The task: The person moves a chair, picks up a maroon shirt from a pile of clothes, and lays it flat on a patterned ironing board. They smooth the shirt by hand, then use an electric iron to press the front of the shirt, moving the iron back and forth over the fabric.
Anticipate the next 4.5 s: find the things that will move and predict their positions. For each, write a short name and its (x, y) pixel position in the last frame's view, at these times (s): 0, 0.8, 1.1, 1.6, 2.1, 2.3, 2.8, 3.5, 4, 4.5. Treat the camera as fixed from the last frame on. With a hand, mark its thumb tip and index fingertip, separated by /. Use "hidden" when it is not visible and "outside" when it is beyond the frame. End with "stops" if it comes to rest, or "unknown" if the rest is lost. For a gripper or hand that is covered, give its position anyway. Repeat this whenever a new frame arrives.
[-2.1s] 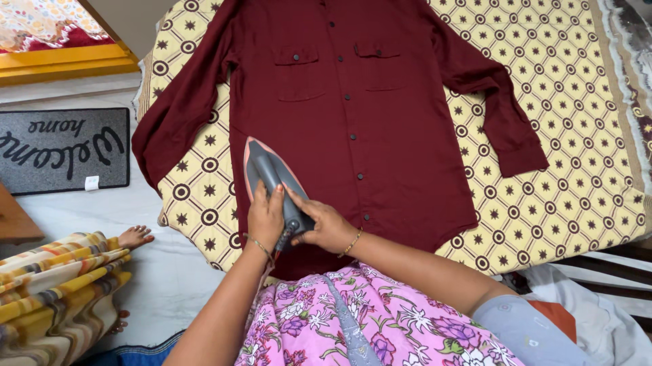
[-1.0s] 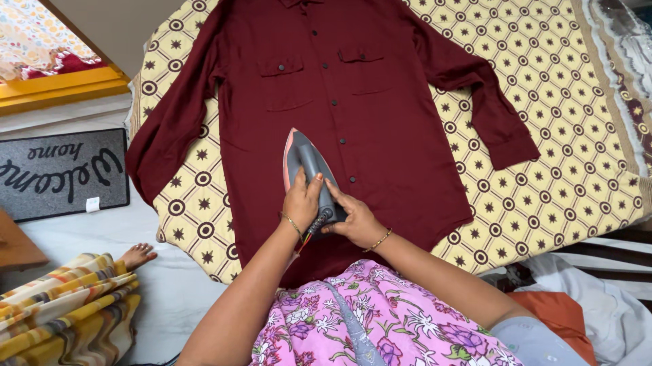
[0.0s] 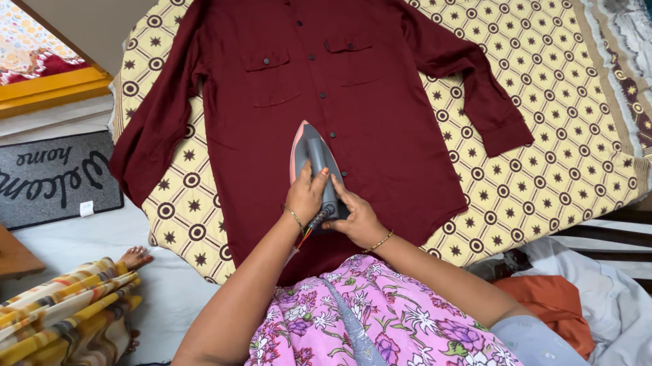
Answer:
gray and pink electric iron: (316, 172) (297, 167) (300, 173) (289, 179) (306, 196) (303, 195) (295, 188) (296, 195) (291, 211) (269, 205)
left hand: (324, 170)/(313, 156) (303, 162)/(294, 151) (307, 172)/(295, 160) (295, 172)/(285, 164) (314, 195)/(301, 182) (311, 195)/(298, 182) (300, 184)/(290, 173) (299, 187)/(291, 178) (300, 205)/(290, 193) (275, 195)/(270, 187)
right hand: (325, 229)/(332, 174) (310, 221)/(312, 165) (314, 232)/(317, 176) (309, 231)/(304, 176) (327, 253)/(322, 197) (325, 253)/(320, 197) (317, 242)/(308, 186) (318, 244)/(309, 189) (314, 264)/(309, 208) (289, 253)/(285, 198)

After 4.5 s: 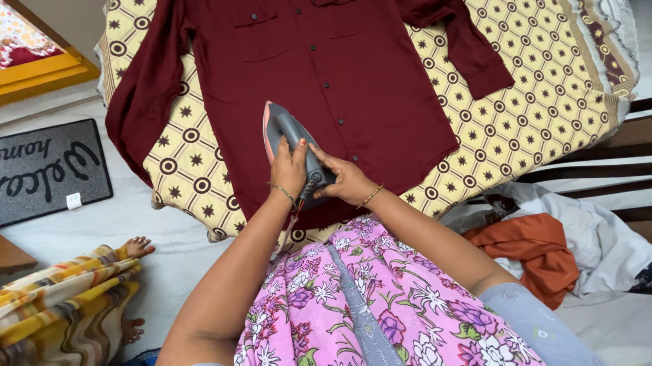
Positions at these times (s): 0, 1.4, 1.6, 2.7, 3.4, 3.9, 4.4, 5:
gray and pink electric iron: (294, 151) (311, 184) (307, 177) (278, 160) (299, 161) (301, 148) (319, 144) (321, 132)
left hand: (302, 140)/(293, 134) (324, 178)/(312, 169) (318, 171)/(307, 162) (282, 149)/(273, 142) (305, 151)/(295, 143) (307, 137)/(295, 128) (326, 137)/(313, 128) (327, 125)/(313, 117)
right hand: (316, 199)/(311, 145) (343, 235)/(330, 178) (338, 227)/(325, 171) (309, 207)/(294, 151) (326, 210)/(315, 155) (325, 196)/(317, 143) (338, 197)/(336, 144) (336, 186)/(338, 132)

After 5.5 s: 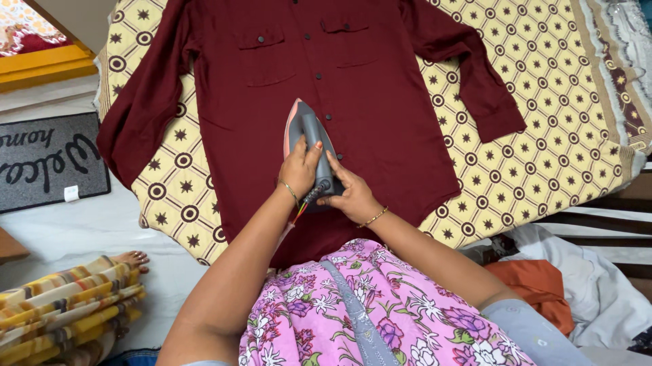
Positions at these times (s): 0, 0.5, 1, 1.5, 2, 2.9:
gray and pink electric iron: (310, 148) (310, 162) (297, 158) (287, 169) (277, 159) (265, 156)
left hand: (318, 144)/(310, 134) (318, 157)/(309, 146) (304, 148)/(294, 138) (295, 162)/(284, 153) (283, 147)/(274, 140) (267, 142)/(262, 138)
right hand: (319, 205)/(328, 151) (324, 217)/(328, 163) (314, 209)/(314, 155) (314, 221)/(306, 166) (303, 207)/(295, 153) (294, 201)/(280, 147)

